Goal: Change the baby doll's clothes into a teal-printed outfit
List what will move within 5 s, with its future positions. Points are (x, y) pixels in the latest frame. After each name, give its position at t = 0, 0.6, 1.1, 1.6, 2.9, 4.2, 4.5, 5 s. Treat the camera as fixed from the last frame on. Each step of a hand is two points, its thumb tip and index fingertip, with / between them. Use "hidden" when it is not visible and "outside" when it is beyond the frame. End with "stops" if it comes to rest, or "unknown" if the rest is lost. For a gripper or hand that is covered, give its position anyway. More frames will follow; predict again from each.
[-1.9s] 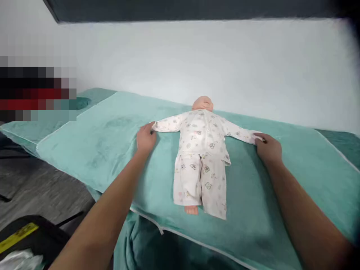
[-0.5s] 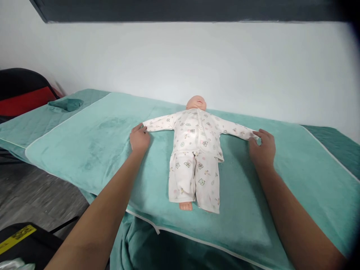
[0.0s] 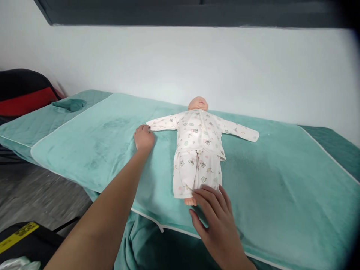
left hand: (149, 133)/(151, 127) (149, 132)/(151, 128) (150, 132)/(151, 128) (150, 132)/(151, 128) (150, 132)/(151, 128) (151, 131)/(152, 127) (150, 131)/(152, 127) (177, 136)/(179, 136)
right hand: (196, 209)/(192, 197) (193, 200)/(197, 207) (196, 205)/(192, 201) (193, 202)/(188, 208) (230, 216)/(231, 219) (232, 146)/(233, 138) (219, 133)/(219, 132) (219, 137)/(216, 142)

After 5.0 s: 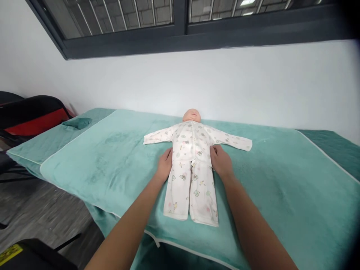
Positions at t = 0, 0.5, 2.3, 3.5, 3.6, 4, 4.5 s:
cream bear-print baby pants: (191, 190) (186, 179) stops
teal-printed white outfit: hidden hidden (63, 245) (241, 158) stops
left hand: (171, 148)/(173, 147) (180, 139)/(181, 136) (75, 226)/(65, 218) (182, 122)/(183, 115) (186, 118)/(188, 111) (187, 121)/(193, 115) (190, 125)/(195, 123)
right hand: (212, 147)/(210, 152) (207, 145)/(206, 147) (222, 231)/(215, 214) unknown

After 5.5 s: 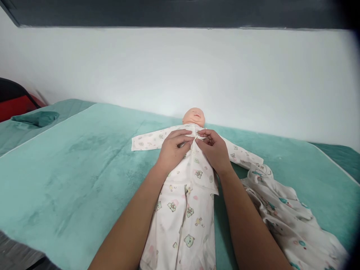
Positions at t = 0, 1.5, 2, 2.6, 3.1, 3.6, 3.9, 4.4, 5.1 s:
cream bear-print baby shirt: (193, 154) (193, 156) (193, 156) (193, 158) (193, 159) (201, 161) (216, 163) (222, 158) (225, 161)
left hand: (191, 142)/(197, 140) (190, 143)/(197, 140) (192, 148)/(195, 150) (194, 154)/(195, 155) (195, 154)/(194, 155) (187, 146)/(180, 149) (164, 139)/(160, 139) (171, 138)/(180, 131) (160, 137)/(165, 128)
right hand: (197, 140)/(198, 135) (200, 147)/(199, 139) (198, 148)/(197, 148) (199, 148)/(200, 150) (196, 156)/(197, 149) (213, 141)/(212, 148) (215, 152)/(215, 148) (214, 146)/(212, 138) (242, 159)/(244, 153)

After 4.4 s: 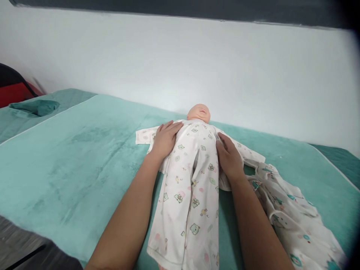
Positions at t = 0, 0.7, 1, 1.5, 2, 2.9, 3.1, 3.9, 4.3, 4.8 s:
baby doll: (195, 149) (195, 149) (195, 149) (195, 151) (193, 152) (206, 150) (206, 150) (200, 150) (200, 150) (195, 147)
cream bear-print baby shirt: (225, 154) (227, 158) (229, 147) (168, 151) (165, 151) (173, 152) (173, 153) (228, 168) (228, 166) (228, 164)
left hand: (175, 133)/(185, 126) (165, 131)/(169, 123) (164, 130)/(167, 123) (161, 130)/(165, 124) (161, 130)/(165, 125) (157, 134)/(162, 127) (155, 135)/(157, 123) (158, 139)/(160, 127) (208, 136)/(213, 134) (223, 146)/(223, 142)
right hand: (218, 142)/(217, 135) (246, 155)/(247, 150) (177, 130)/(176, 127) (181, 134)/(177, 128) (165, 134)/(167, 133) (183, 125)/(185, 126) (180, 123)/(183, 125) (227, 148)/(221, 136) (232, 141)/(229, 134) (233, 141)/(232, 133)

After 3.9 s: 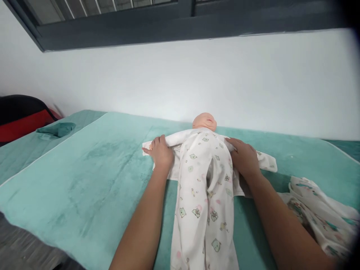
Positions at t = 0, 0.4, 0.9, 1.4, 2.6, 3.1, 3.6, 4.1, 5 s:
baby doll: (205, 154) (205, 154) (202, 153) (191, 149) (196, 155) stops
cream bear-print baby shirt: (238, 173) (236, 171) (236, 168) (230, 164) (239, 173) stops
cream bear-print baby pants: (205, 202) (205, 202) (205, 202) (205, 202) (198, 198) (199, 215) (201, 226) (203, 235) (203, 232)
left hand: (165, 148)/(166, 137) (212, 142)/(217, 140) (230, 150)/(229, 146) (213, 135)/(216, 133) (199, 140)/(195, 143) (183, 150)/(177, 165) (177, 181)/(172, 182) (174, 200)/(170, 202) outside/(199, 238)
right hand: (234, 152)/(226, 140) (238, 145)/(234, 137) (239, 144)/(238, 137) (248, 145)/(251, 138) (200, 150)/(203, 142) (212, 152)/(226, 165) (221, 184)/(228, 189) (225, 207)/(230, 211) outside/(225, 239)

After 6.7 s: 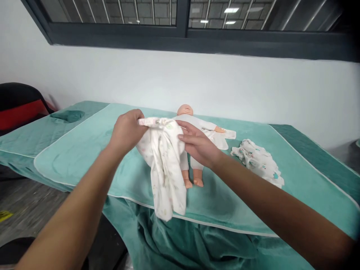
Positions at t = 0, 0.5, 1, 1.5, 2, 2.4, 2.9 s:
baby doll: (188, 130) (188, 134) (183, 129) (142, 119) stops
cream bear-print baby shirt: (215, 139) (215, 139) (215, 139) (215, 139) (215, 139) (185, 133) (202, 140)
cream bear-print baby pants: (165, 159) (160, 178) (160, 178) (160, 178) (160, 178) (165, 168) (197, 176)
left hand: (147, 127)/(146, 127) (183, 140)/(180, 142) (177, 126)/(177, 131) (134, 119)/(135, 126) (154, 136)/(154, 129) (180, 140)/(181, 139) (197, 137)/(197, 125)
right hand: (180, 136)/(174, 125) (196, 118)/(201, 115) (180, 112)/(179, 118) (145, 105)/(146, 107) (181, 116)/(188, 121) (191, 136)/(193, 138) (201, 160)/(194, 150)

